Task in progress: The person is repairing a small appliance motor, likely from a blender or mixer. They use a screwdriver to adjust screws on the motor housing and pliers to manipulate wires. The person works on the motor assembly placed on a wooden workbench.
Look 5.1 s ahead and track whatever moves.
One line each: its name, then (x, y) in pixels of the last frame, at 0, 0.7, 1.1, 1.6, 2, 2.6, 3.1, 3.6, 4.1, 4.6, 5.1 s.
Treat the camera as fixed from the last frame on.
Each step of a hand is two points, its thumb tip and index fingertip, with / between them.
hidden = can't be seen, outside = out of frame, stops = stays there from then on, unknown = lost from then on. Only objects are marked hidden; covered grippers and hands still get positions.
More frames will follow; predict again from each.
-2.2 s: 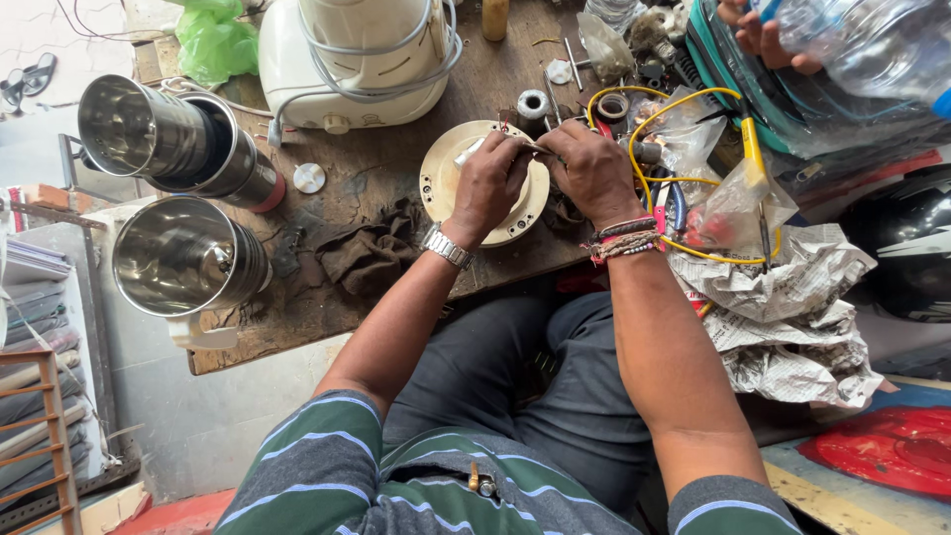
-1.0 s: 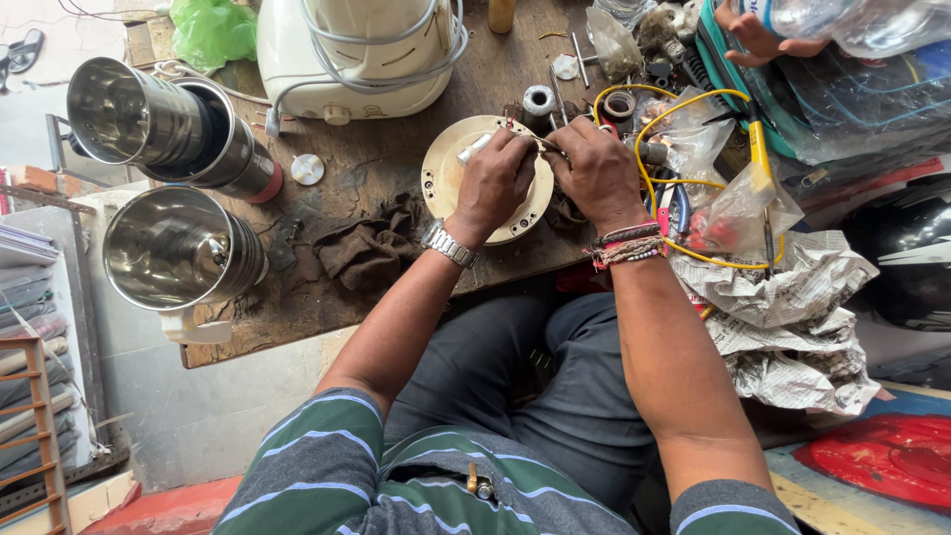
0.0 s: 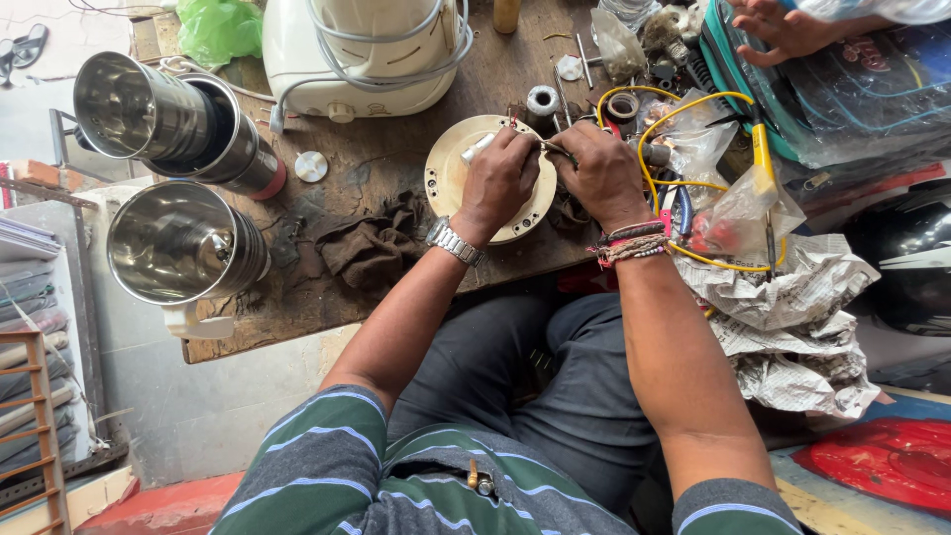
small green-handled screwdriver: (572, 131) (575, 145) (572, 125) (570, 145) (572, 127) (576, 137) (568, 155) (563, 163) (569, 150) (546, 167) (537, 171)
left hand: (539, 154)/(535, 146) (539, 154)/(536, 149) (536, 155)/(534, 149) (537, 156)/(535, 150) (537, 156)/(535, 149) (503, 188)/(467, 142) (482, 186)/(483, 126) (494, 186)/(465, 142) (514, 206)/(497, 197) (525, 193)/(511, 190) (504, 185)/(507, 179)
right hand: (548, 156)/(553, 142) (567, 152)/(578, 148) (545, 152)/(552, 142) (559, 142)/(559, 162) (549, 155)/(553, 145) (554, 165)/(560, 156) (552, 177)/(556, 165) (546, 175)/(552, 166) (553, 163)/(546, 152) (530, 186)/(521, 174) (516, 187)/(514, 172)

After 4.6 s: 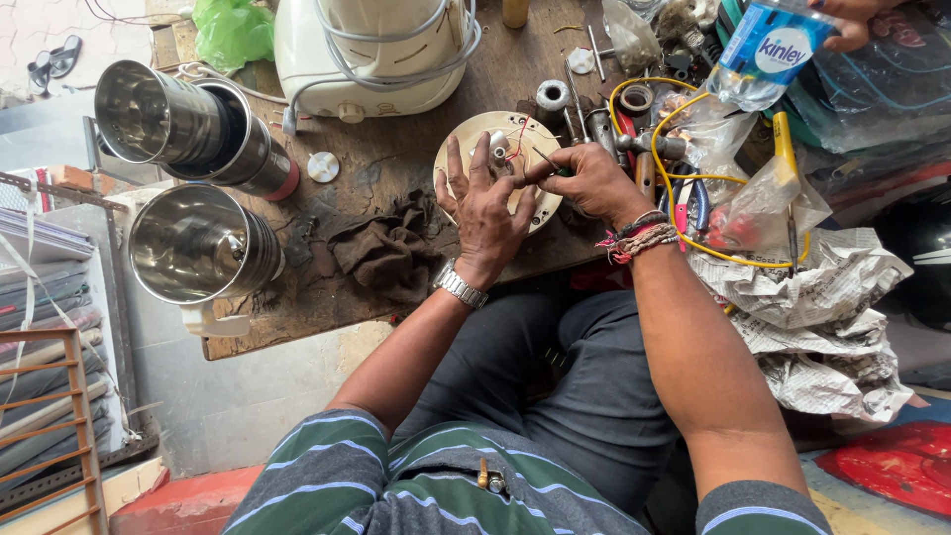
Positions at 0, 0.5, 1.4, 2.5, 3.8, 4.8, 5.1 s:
round cream motor housing with wires: (498, 174) (499, 178) (499, 173) (497, 171) (497, 172) (489, 161) (482, 152)
small green-handled screwdriver: (556, 166) (546, 171) (554, 142) (547, 142) (584, 141) (565, 128) (553, 115)
left hand: (535, 192)/(521, 190) (514, 186)/(516, 179) (497, 189)/(479, 131) (497, 186)/(475, 133) (507, 172)/(489, 125) (476, 119)/(471, 115) (469, 98)/(457, 131)
right hand: (540, 186)/(531, 174) (526, 187)/(524, 172) (523, 160)/(539, 150) (514, 157)/(531, 150) (585, 155)/(588, 133) (562, 133)/(563, 130) (549, 124)/(549, 112)

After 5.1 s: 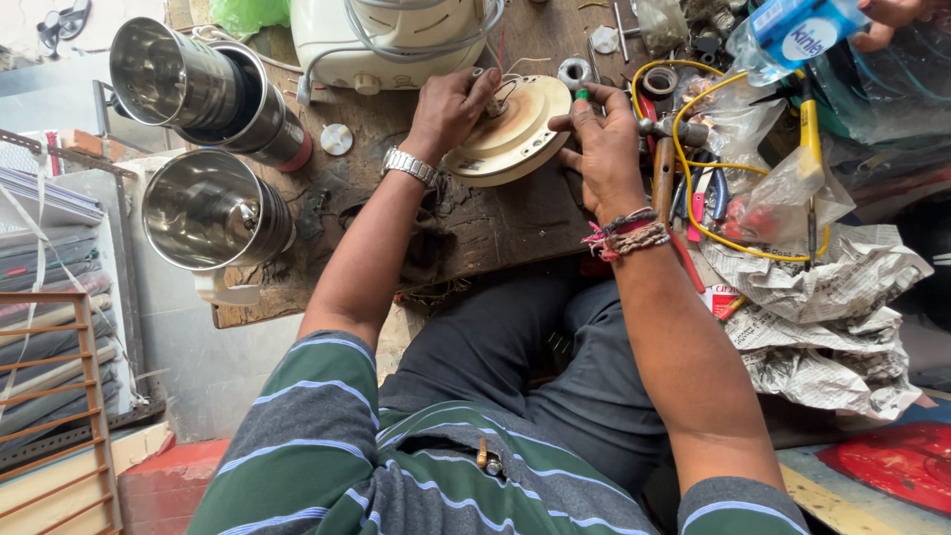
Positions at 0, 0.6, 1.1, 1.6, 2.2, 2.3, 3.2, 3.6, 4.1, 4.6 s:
small green-handled screwdriver: (581, 94) (540, 111) (536, 114) (527, 117) (522, 120) (522, 123) (521, 115) (519, 115) (545, 118) (540, 136)
left hand: (496, 72)/(480, 107) (500, 67)/(482, 96) (502, 65)/(483, 96) (502, 66)/(483, 93) (503, 67)/(486, 93) (504, 68)/(484, 95) (500, 69)/(480, 98) (501, 70)/(485, 93) (505, 86)/(499, 86) (513, 114)/(506, 91)
right hand: (577, 102)/(578, 90) (538, 116)/(548, 104) (530, 118)/(543, 107) (518, 121)/(535, 106) (532, 134)/(531, 126) (531, 132)/(525, 111) (511, 123)/(529, 90) (518, 124)/(527, 99) (560, 122)/(554, 106) (540, 126)/(523, 121)

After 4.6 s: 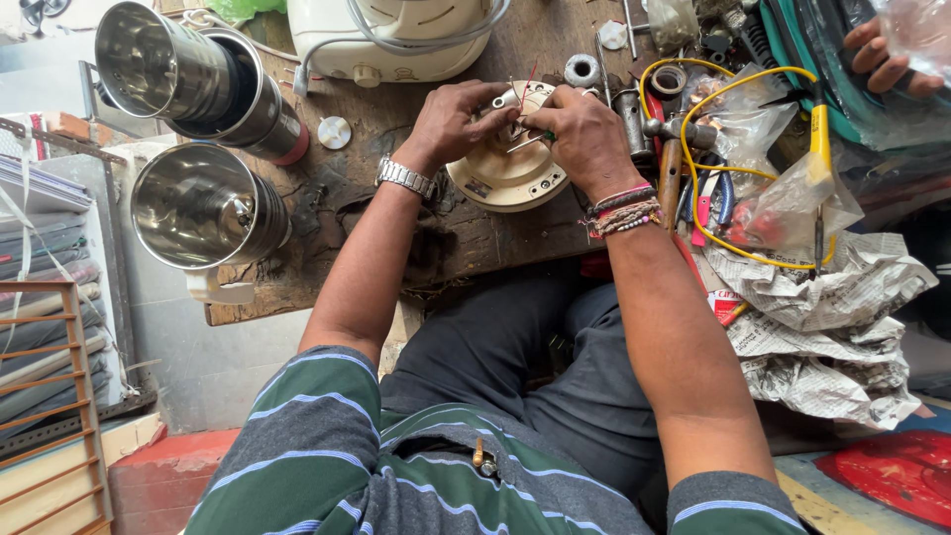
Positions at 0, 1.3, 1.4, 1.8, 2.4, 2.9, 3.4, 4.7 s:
round cream motor housing with wires: (510, 144) (514, 128) (515, 126) (521, 128) (523, 133) (522, 133) (522, 134) (528, 139)
small green-handled screwdriver: (542, 137) (565, 124) (563, 133) (567, 107) (558, 97) (549, 104) (563, 116) (569, 148)
left hand: (515, 113)/(509, 89) (513, 80)/(501, 75) (507, 76)/(496, 90) (519, 85)/(501, 84) (526, 98)/(503, 91) (524, 100)/(509, 73) (527, 102)/(516, 71) (541, 115)/(533, 108)
right hand: (543, 127)/(526, 122) (551, 141)/(566, 112) (555, 141)/(568, 118) (562, 117)/(570, 95) (531, 109)/(549, 82) (529, 112)/(549, 92) (551, 129)/(567, 112) (562, 155)/(571, 142)

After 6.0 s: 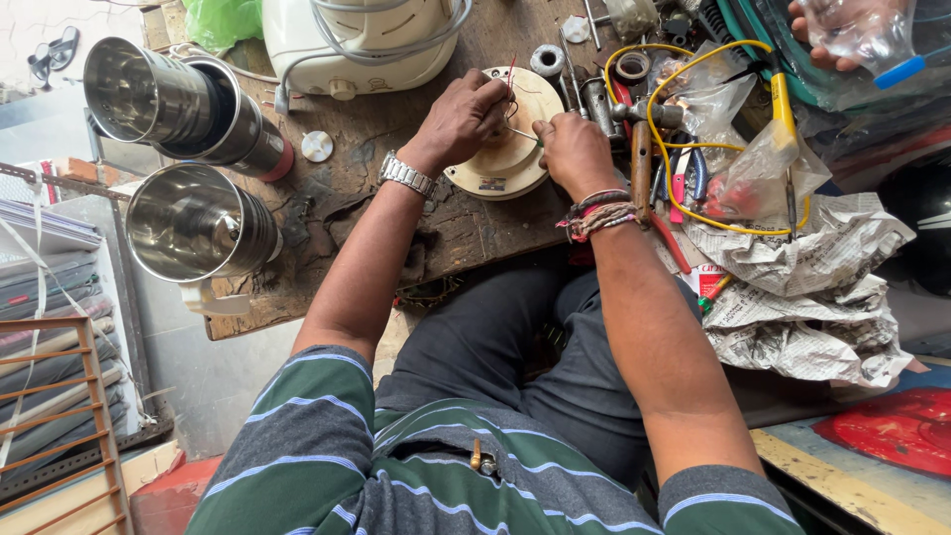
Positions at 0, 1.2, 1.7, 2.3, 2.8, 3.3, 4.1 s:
small green-handled screwdriver: (538, 140) (540, 139) (544, 144) (540, 144) (537, 151) (536, 154) (543, 110)
right hand: (531, 127)/(547, 143) (530, 122)/(549, 132) (532, 143)/(553, 139) (534, 137)/(546, 144) (531, 139)/(541, 144) (530, 145)/(527, 150) (517, 119)/(522, 131)

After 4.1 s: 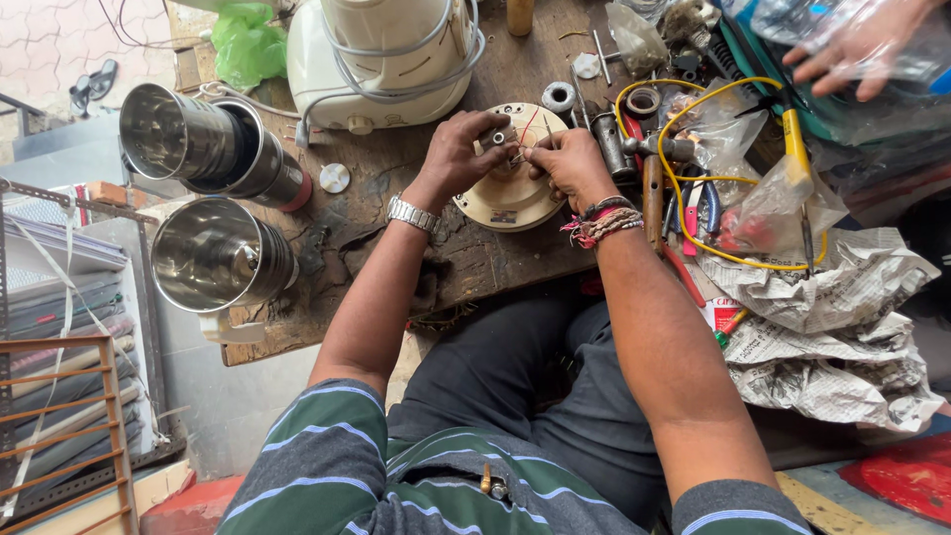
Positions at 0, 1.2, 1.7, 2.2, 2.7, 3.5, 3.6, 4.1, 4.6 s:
small green-handled screwdriver: (551, 141) (585, 125) (590, 128) (602, 128) (593, 135) (580, 123) (581, 123) (593, 139) (596, 140)
left hand: (512, 152)/(502, 123) (513, 148)/(504, 121) (547, 162)/(552, 144) (560, 151)/(558, 138) (559, 136)/(553, 134) (557, 140)/(555, 132) (559, 140)/(555, 134) (557, 132)/(547, 131) (553, 127)/(545, 124)
right hand: (526, 150)/(530, 161) (561, 135)/(568, 133) (565, 141)/(572, 137) (574, 135)/(579, 129) (572, 140)/(577, 130) (570, 136)/(572, 127) (570, 136)/(573, 128) (576, 140)/(583, 129) (570, 136)/(577, 129)

